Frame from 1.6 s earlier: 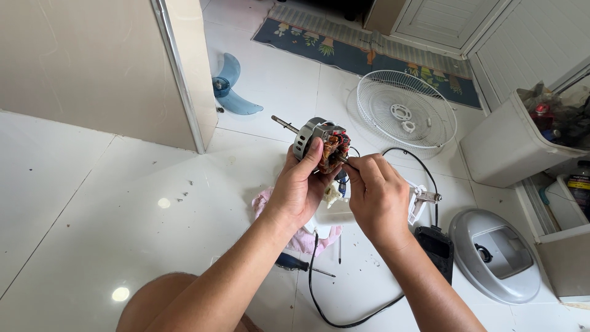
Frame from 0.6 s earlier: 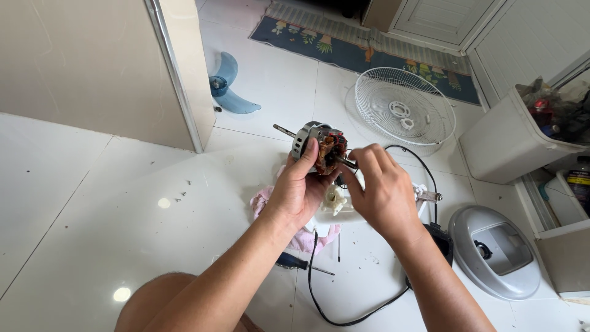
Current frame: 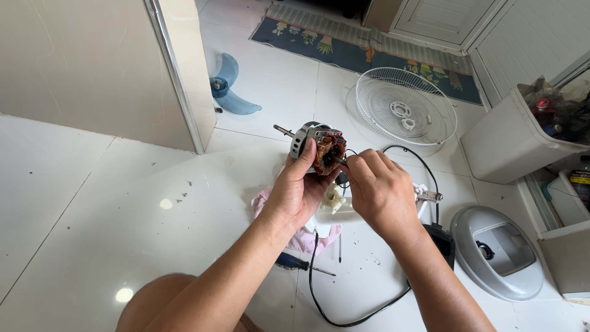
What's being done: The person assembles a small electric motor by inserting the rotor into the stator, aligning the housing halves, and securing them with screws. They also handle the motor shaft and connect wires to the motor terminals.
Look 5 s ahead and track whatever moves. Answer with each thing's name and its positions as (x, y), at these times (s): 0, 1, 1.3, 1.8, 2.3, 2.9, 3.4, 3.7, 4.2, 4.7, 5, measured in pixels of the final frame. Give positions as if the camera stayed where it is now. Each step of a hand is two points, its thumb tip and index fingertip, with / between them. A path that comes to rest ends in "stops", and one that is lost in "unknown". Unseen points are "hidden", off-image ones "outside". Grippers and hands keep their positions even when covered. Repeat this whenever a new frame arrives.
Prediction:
electric fan motor with copper windings and shaft: (319, 148) (322, 147) (322, 146) (323, 146) (319, 146) (320, 148) (329, 153) (318, 161) stops
left hand: (309, 141)/(322, 135) (313, 141)/(323, 131) (313, 142)/(320, 132) (316, 143)/(320, 131) (312, 142)/(318, 132) (312, 142)/(320, 133) (283, 135)/(332, 145) (293, 135)/(327, 146) (315, 151)/(330, 152) stops
right hand: (342, 168)/(352, 169) (342, 169)/(354, 171) (338, 172)/(358, 173) (346, 166)/(365, 180) (345, 170)/(350, 164) (348, 169)/(354, 166) (353, 163)/(364, 173) (344, 167)/(349, 171) (346, 164)/(362, 184) (344, 166)/(353, 168) (347, 165)/(363, 183)

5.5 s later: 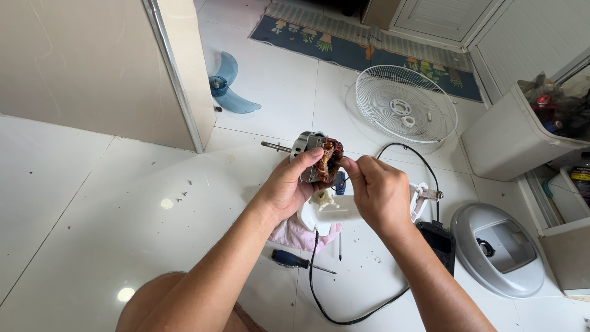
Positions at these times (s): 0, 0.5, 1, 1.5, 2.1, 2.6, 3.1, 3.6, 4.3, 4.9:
electric fan motor with copper windings and shaft: (318, 158) (317, 158) (305, 152) (310, 154) (312, 155) (314, 157) (288, 141) (263, 129) (266, 128) (276, 137)
silver metal motor end cover: (392, 172) (392, 172) (392, 172) (392, 172) (392, 172) (392, 172) (392, 172) (392, 172) (400, 167) (496, 134)
left hand: (316, 149)/(330, 150) (314, 149)/(329, 150) (301, 144)/(316, 143) (307, 146)/(322, 146) (311, 148)/(325, 147) (313, 149)/(327, 147) (288, 136)/(297, 130) (257, 120)/(266, 116) (258, 120)/(269, 115) (266, 128)/(284, 121)
right hand: (348, 166)/(362, 179) (344, 166)/(352, 165) (351, 164)/(364, 144) (347, 166)/(351, 161) (345, 164)/(351, 165) (349, 165)/(362, 178) (461, 121)/(446, 134) (409, 161)/(413, 165) (395, 181)/(407, 165) (500, 127)/(446, 124)

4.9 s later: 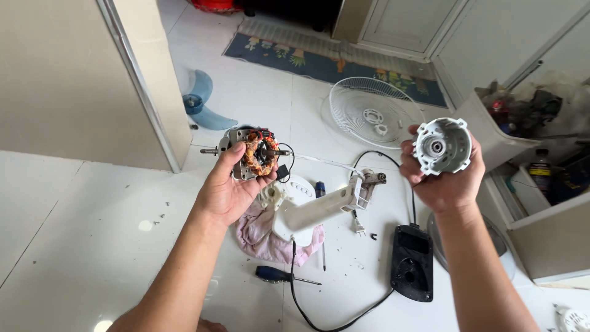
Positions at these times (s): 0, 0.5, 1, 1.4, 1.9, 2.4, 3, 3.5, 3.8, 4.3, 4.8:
electric fan motor with copper windings and shaft: (251, 153) (252, 161) (256, 162) (259, 166) (261, 176) (263, 180) (261, 174) (265, 169) (260, 167) (245, 161) (260, 167)
silver metal motor end cover: (442, 147) (417, 186) (396, 195) (367, 191) (360, 188) (365, 189) (373, 192) (357, 169) (364, 167) (432, 173) (404, 154)
left hand: (239, 145)/(258, 137) (242, 153)/(262, 144) (246, 154)/(265, 146) (237, 156)/(273, 152) (228, 166)/(277, 159) (227, 175)/(288, 172) (233, 163)/(277, 157) (237, 155)/(279, 157) (231, 154)/(273, 154) (224, 151)/(257, 147) (236, 151)/(273, 155)
right hand: (465, 130)/(415, 130) (433, 158)/(375, 158) (413, 166)/(347, 172) (408, 170)/(338, 160) (401, 173)/(343, 157) (405, 173)/(343, 159) (399, 173)/(353, 157) (398, 151)/(341, 149) (405, 152)/(357, 143) (462, 162)/(427, 152) (430, 139)/(389, 134)

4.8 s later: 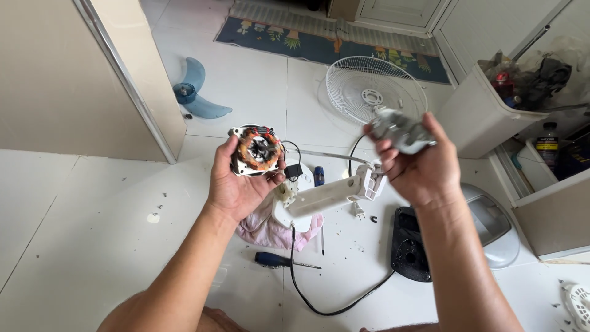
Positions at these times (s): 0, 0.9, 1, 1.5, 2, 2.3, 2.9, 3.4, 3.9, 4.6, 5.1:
electric fan motor with copper windings and shaft: (256, 150) (251, 164) (256, 166) (257, 165) (252, 149) (248, 145) (246, 145) (252, 150) (255, 151) (249, 145) (251, 144)
silver metal motor end cover: (401, 130) (309, 139) (304, 144) (298, 141) (289, 126) (284, 123) stops
small black U-shaped wire grommet: (373, 219) (373, 219) (373, 219) hidden hidden hidden (328, 129) (288, 142) (289, 143) (293, 136) (290, 139)
left hand: (230, 135)/(269, 138) (223, 163)/(268, 144) (231, 166)/(272, 144) (233, 163)/(268, 143) (223, 139)/(258, 128) (219, 133)/(254, 123) (214, 131)/(258, 120) (224, 135)/(259, 126) (229, 134)/(262, 128) (220, 130)/(257, 123) (221, 129)/(259, 123)
right hand: (431, 116)/(388, 112) (320, 107)/(309, 119) (317, 111)/(304, 120) (393, 200)/(391, 192) (376, 212)/(373, 201) (382, 206)/(384, 197) (336, 128)/(332, 118) (300, 141)/(290, 134) (301, 146)/(291, 140) (300, 134)/(297, 128) (296, 141)/(293, 133)

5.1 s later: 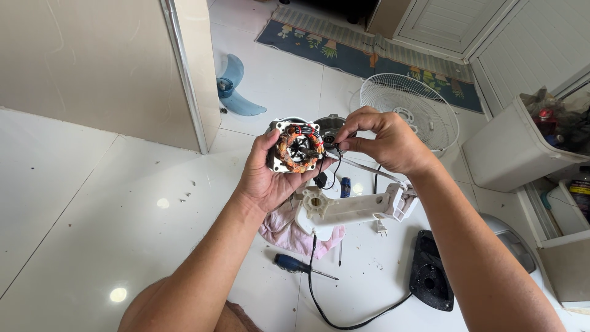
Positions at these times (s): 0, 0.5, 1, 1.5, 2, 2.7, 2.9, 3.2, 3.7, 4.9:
silver metal motor end cover: (330, 133) (331, 133) (331, 132) (328, 128) (330, 124) (335, 131) (344, 123) (353, 107) (337, 115) (323, 139)
left hand: (273, 127)/(306, 127) (276, 127)/(307, 126) (275, 125)/(307, 127) (269, 124)/(300, 121) (267, 128)/(297, 120) (276, 129)/(308, 127) (269, 125)/(301, 122) (265, 117)/(296, 118) (266, 115)/(291, 118) (279, 122)/(291, 119)
right hand: (339, 148)/(337, 140) (339, 148)/(338, 141) (338, 145)/(338, 139) (343, 152)/(335, 140) (360, 118)/(330, 122) (353, 108)/(325, 120) (362, 99)/(340, 112) (385, 94)/(355, 90) (358, 131)/(353, 90) (316, 171)/(329, 117)

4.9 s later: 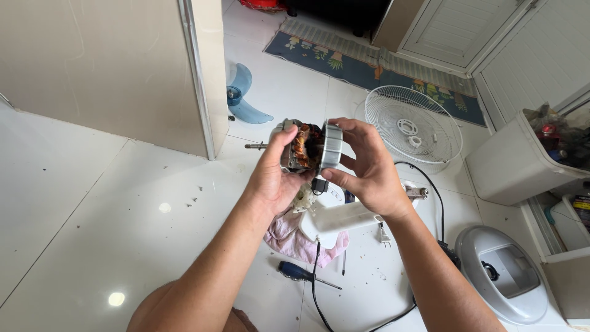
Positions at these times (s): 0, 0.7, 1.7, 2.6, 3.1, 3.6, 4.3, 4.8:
electric fan motor with copper windings and shaft: (300, 147) (300, 146) (302, 151) (303, 155) (301, 153) (301, 154) (307, 155) (305, 158)
silver metal motor end cover: (331, 147) (336, 146) (350, 149) (331, 155) (327, 150) (323, 150) (330, 149) (324, 152)
left hand: (289, 130)/(299, 127) (294, 129)/(310, 131) (309, 135)/(316, 138) (305, 136)/(317, 143) (302, 134)/(317, 140) (286, 126)/(317, 138) (298, 130)/(325, 145) (292, 130)/(320, 146)
right hand: (324, 178)/(337, 126) (329, 175)/(345, 125) (360, 174)/(360, 125) (328, 184)/(339, 131) (326, 177)/(336, 128) (327, 168)/(332, 127) (338, 118)/(326, 149) (327, 124)/(320, 150)

